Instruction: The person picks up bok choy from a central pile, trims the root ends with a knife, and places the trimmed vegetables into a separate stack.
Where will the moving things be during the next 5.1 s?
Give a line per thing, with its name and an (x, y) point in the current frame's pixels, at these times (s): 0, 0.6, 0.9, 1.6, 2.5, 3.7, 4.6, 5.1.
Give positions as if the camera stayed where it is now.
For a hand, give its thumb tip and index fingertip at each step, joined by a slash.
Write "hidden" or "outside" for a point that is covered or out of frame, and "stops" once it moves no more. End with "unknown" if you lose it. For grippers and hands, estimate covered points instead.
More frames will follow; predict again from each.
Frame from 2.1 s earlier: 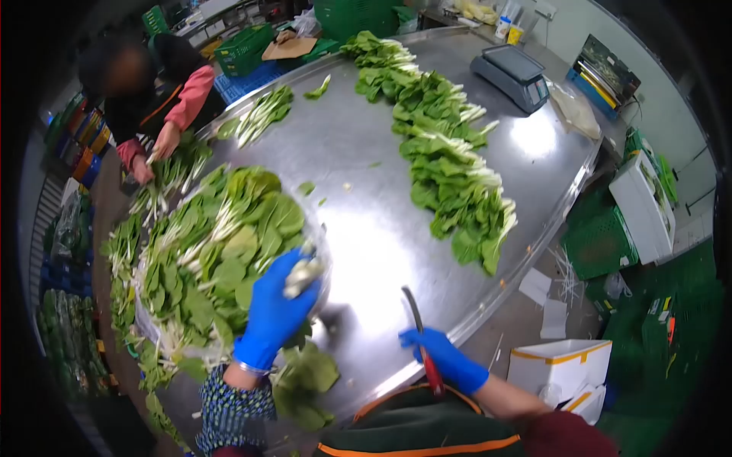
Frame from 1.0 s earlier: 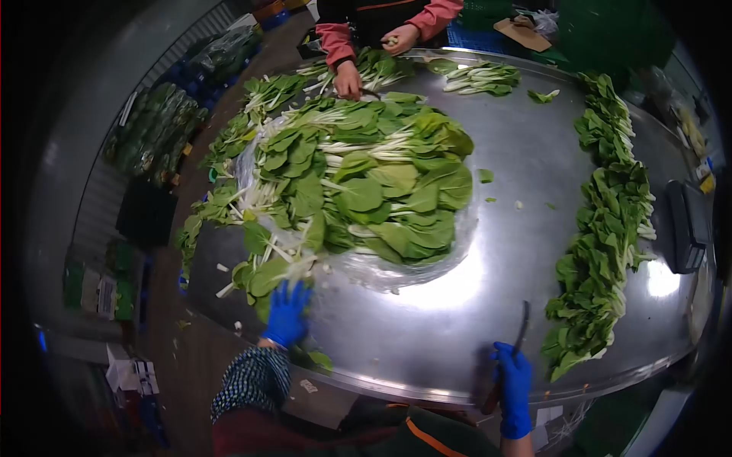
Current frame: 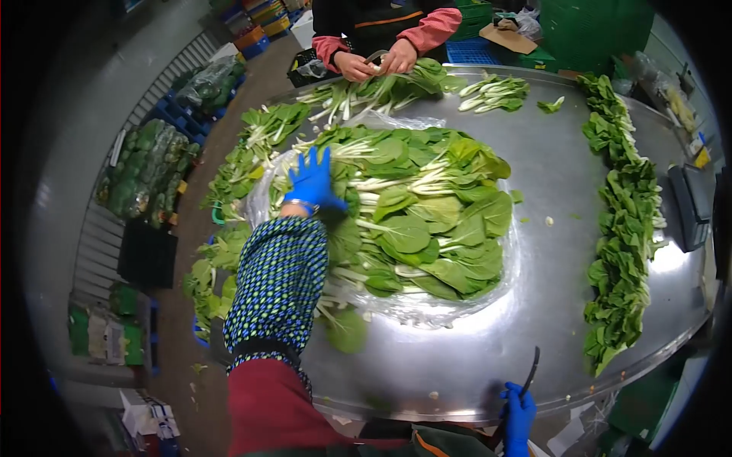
curved knife with red handle: (522, 394) (490, 383) (471, 396) (466, 409) (444, 391) (466, 382) (465, 382) (472, 407)
large handful of bok choy: (320, 200) (289, 187) (215, 210) (327, 309) (327, 309) (327, 309) (327, 309) hidden
bundle of white-stemmed bok choy: hidden hidden hidden hidden hidden (369, 379) (338, 383) (341, 321)
left hand: (345, 207)/(327, 147) (256, 190)/(253, 179) (204, 232)/(211, 215) outside outside (377, 385)/(380, 366) (363, 385)/(368, 359) (371, 330)/(379, 314)
right hand: (514, 391)/(509, 386) (478, 387)/(473, 380) (459, 401)/(456, 393) (456, 413)/(452, 403) (432, 401)/(429, 392) (437, 388)/(435, 377) (443, 391)/(444, 376) (454, 411)/(453, 401)

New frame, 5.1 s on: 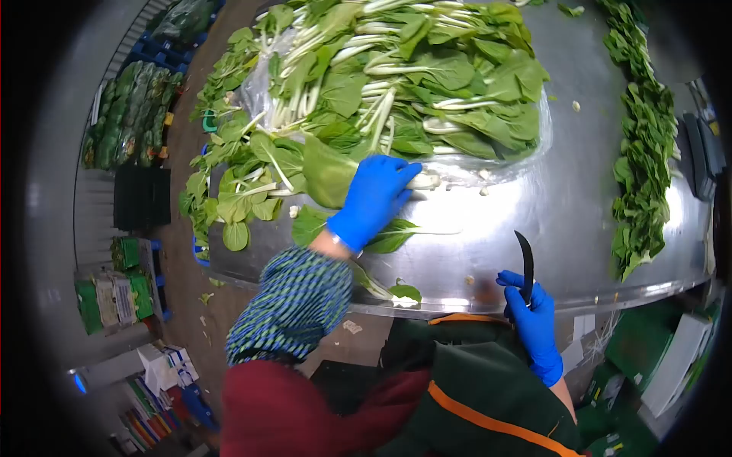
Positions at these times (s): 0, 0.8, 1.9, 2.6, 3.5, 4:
curved knife with red handle: (527, 286) (516, 246) (519, 255) (519, 243) (539, 262) (514, 259)
bundle of white-stemmed bok choy: (366, 181) (462, 266) (368, 128) (439, 259) (358, 145) (365, 159)
left hand: (403, 190)/(413, 168) (476, 269)/(480, 249) (386, 120)/(371, 103) (477, 265)/(475, 245) (366, 145)/(363, 125) (375, 153)/(368, 135)
right hand: (508, 291)/(505, 277) (487, 270)/(495, 251) (508, 261)/(504, 257) (524, 249)/(516, 222) (525, 263)/(515, 254) (499, 267)/(495, 244)

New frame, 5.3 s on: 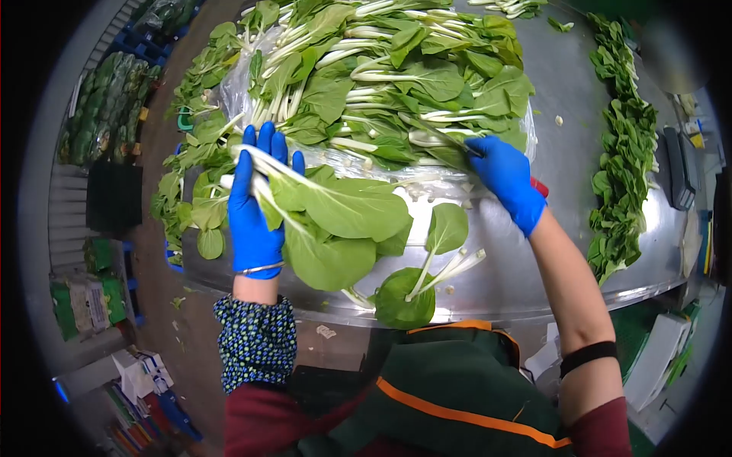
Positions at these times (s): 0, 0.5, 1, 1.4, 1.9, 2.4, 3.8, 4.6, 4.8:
curved knife with red handle: (475, 152) (473, 127) (468, 137) (539, 190) (574, 221) (541, 215) (455, 213) (512, 226) (564, 220)
bundle of white-stemmed bok choy: (315, 211) (315, 220) (328, 227) (363, 236) (437, 229) (413, 274) (344, 266) (359, 240) (372, 224)
small bunch of bok choy: (457, 126) (449, 133) (457, 149) (494, 185) (478, 216) (450, 268) hidden hidden hidden
left hand: (240, 154)/(249, 127) (282, 172)/(290, 153) (328, 181)/(332, 165) (388, 219)/(387, 205) (468, 231)/(459, 182) (453, 292)/(459, 233) (369, 260)/(357, 225) (305, 183)/(307, 154) (297, 158)/(311, 125)
right hand: (473, 154)/(473, 139) (468, 129)/(463, 109) (466, 137)/(464, 121) (505, 206)/(515, 183) (545, 227)/(546, 208) (529, 218)/(527, 173) (429, 235)/(446, 215) (480, 246)/(469, 239) (539, 208)/(522, 204)

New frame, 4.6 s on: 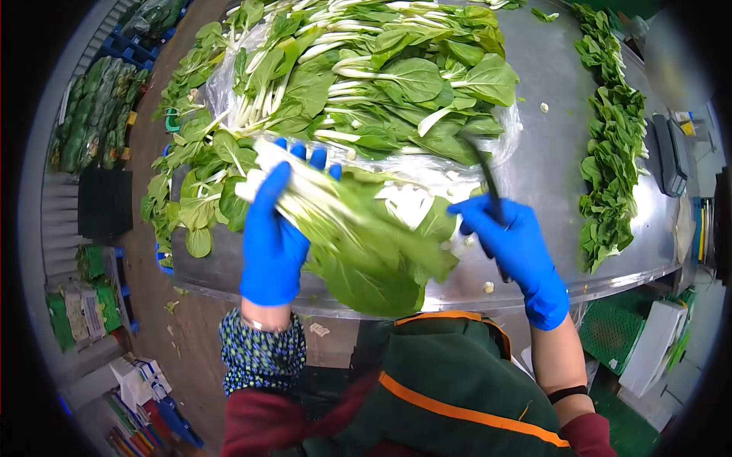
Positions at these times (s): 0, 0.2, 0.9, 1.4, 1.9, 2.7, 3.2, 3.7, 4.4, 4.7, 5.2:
curved knife with red handle: (495, 206) (550, 198) (591, 285) (616, 310) (610, 262) (521, 266) (500, 249) (517, 256) (530, 283) (516, 277) (508, 288)
bundle of white-stemmed bok choy: (343, 228) (355, 212) (513, 179) (612, 175) (624, 171) (624, 171) hidden hidden hidden hidden hidden
handful of bok choy with yellowed leaves: hidden hidden hidden hidden hidden (294, 51) (240, 59) (393, 196) (435, 222) (407, 212) (407, 212)
bok choy with a yellow leaf: hidden hidden hidden hidden hidden hidden hidden hidden (428, 234) (405, 231) (374, 233)
left hand: (283, 168)/(287, 142) (275, 143)/(290, 112) (600, 154)/(589, 124) (636, 211)/(644, 182) (428, 265)/(439, 223) (300, 81)/(274, 39) (240, 84)/(232, 75) (427, 294)/(435, 289) (383, 204)/(377, 188) (316, 174)/(306, 132) (376, 220)/(343, 179)
right hand: (464, 226)/(453, 221) (522, 186)/(505, 184) (584, 279)/(579, 270) (610, 300)/(606, 295) (603, 252)/(596, 246) (510, 261)/(500, 260) (486, 251)/(478, 248) (504, 255)/(493, 245) (516, 289)/(509, 276) (502, 285)/(494, 273) (494, 296)/(493, 279)

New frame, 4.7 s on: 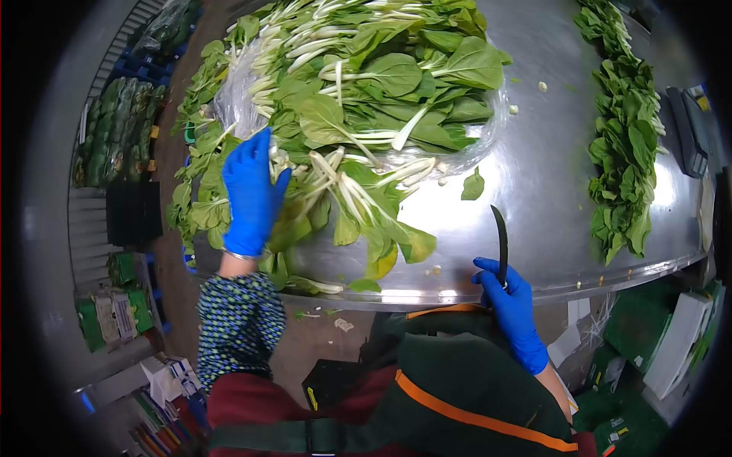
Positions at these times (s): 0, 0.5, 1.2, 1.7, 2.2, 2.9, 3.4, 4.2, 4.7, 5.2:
curved knife with red handle: (502, 268) (492, 279) (468, 243) (465, 261) (512, 236) (482, 255) (452, 218) (515, 261) (505, 269) (514, 255)
bok choy with a yellow leaf: (383, 223) (356, 227) (435, 258) (438, 267) (431, 252) (433, 273) stops
few bok choy stalks: hidden hidden hidden hidden hidden (338, 192) (406, 253) (331, 246) (376, 204) (414, 207)
left hand: (295, 176)/(281, 140) (360, 214)/(326, 177) (436, 273)/(438, 256) (425, 281)/(432, 255) (353, 220)/(358, 184) (338, 176)/(325, 168) (415, 252)/(427, 230) (338, 246)/(335, 230) (394, 210)/(392, 191) (432, 218)/(427, 189)
right hand: (485, 276)/(479, 264) (476, 288)/(476, 270) (441, 276)/(445, 261) (438, 281)/(444, 267) (485, 233)/(482, 241) (451, 266)/(448, 252) (464, 232)/(452, 203) (498, 256)/(492, 247) (482, 276)/(481, 261) (513, 260)/(509, 228)

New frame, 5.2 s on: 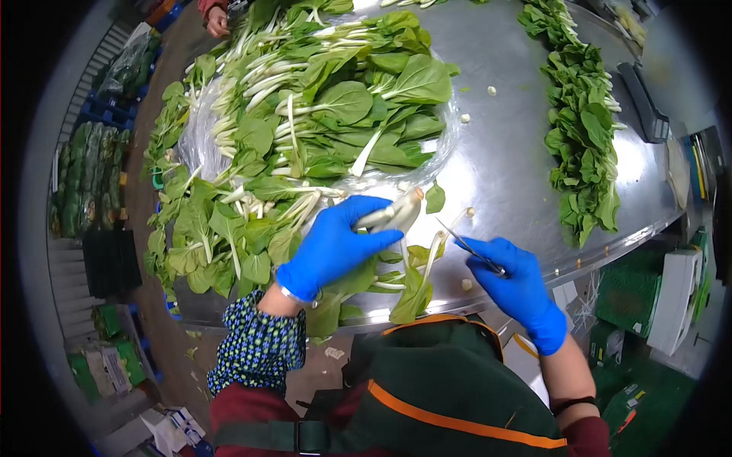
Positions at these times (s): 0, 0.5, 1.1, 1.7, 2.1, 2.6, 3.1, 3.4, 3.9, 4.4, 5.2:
curved knife with red handle: (480, 257) (488, 230) (456, 236) (538, 245) (457, 271) (466, 256) (470, 272) (440, 270) (464, 278) (427, 206) (456, 237)
few bok choy stalks: (377, 228) (394, 265) (396, 257) (347, 234) (223, 202) (314, 258) (237, 159) (267, 240) (281, 117) (331, 223) (399, 269)
left hand: (396, 236)/(388, 210) (413, 278)/(412, 251) (404, 273)/(400, 247) (356, 219)/(362, 200) (236, 189)/(236, 181) (327, 256)/(324, 236) (244, 159)/(239, 152) (261, 241)/(265, 231) (284, 121)/(283, 108) (363, 227)/(355, 178) (416, 280)/(409, 248)
right hand: (480, 262)/(471, 233) (463, 250)/(455, 220) (430, 260)/(432, 237) (515, 234)/(507, 234) (445, 276)/(444, 268) (449, 262)/(444, 256) (460, 286)/(455, 275) (434, 283)/(428, 272) (452, 286)/(448, 271) (406, 244)/(407, 202) (429, 269)/(430, 245)

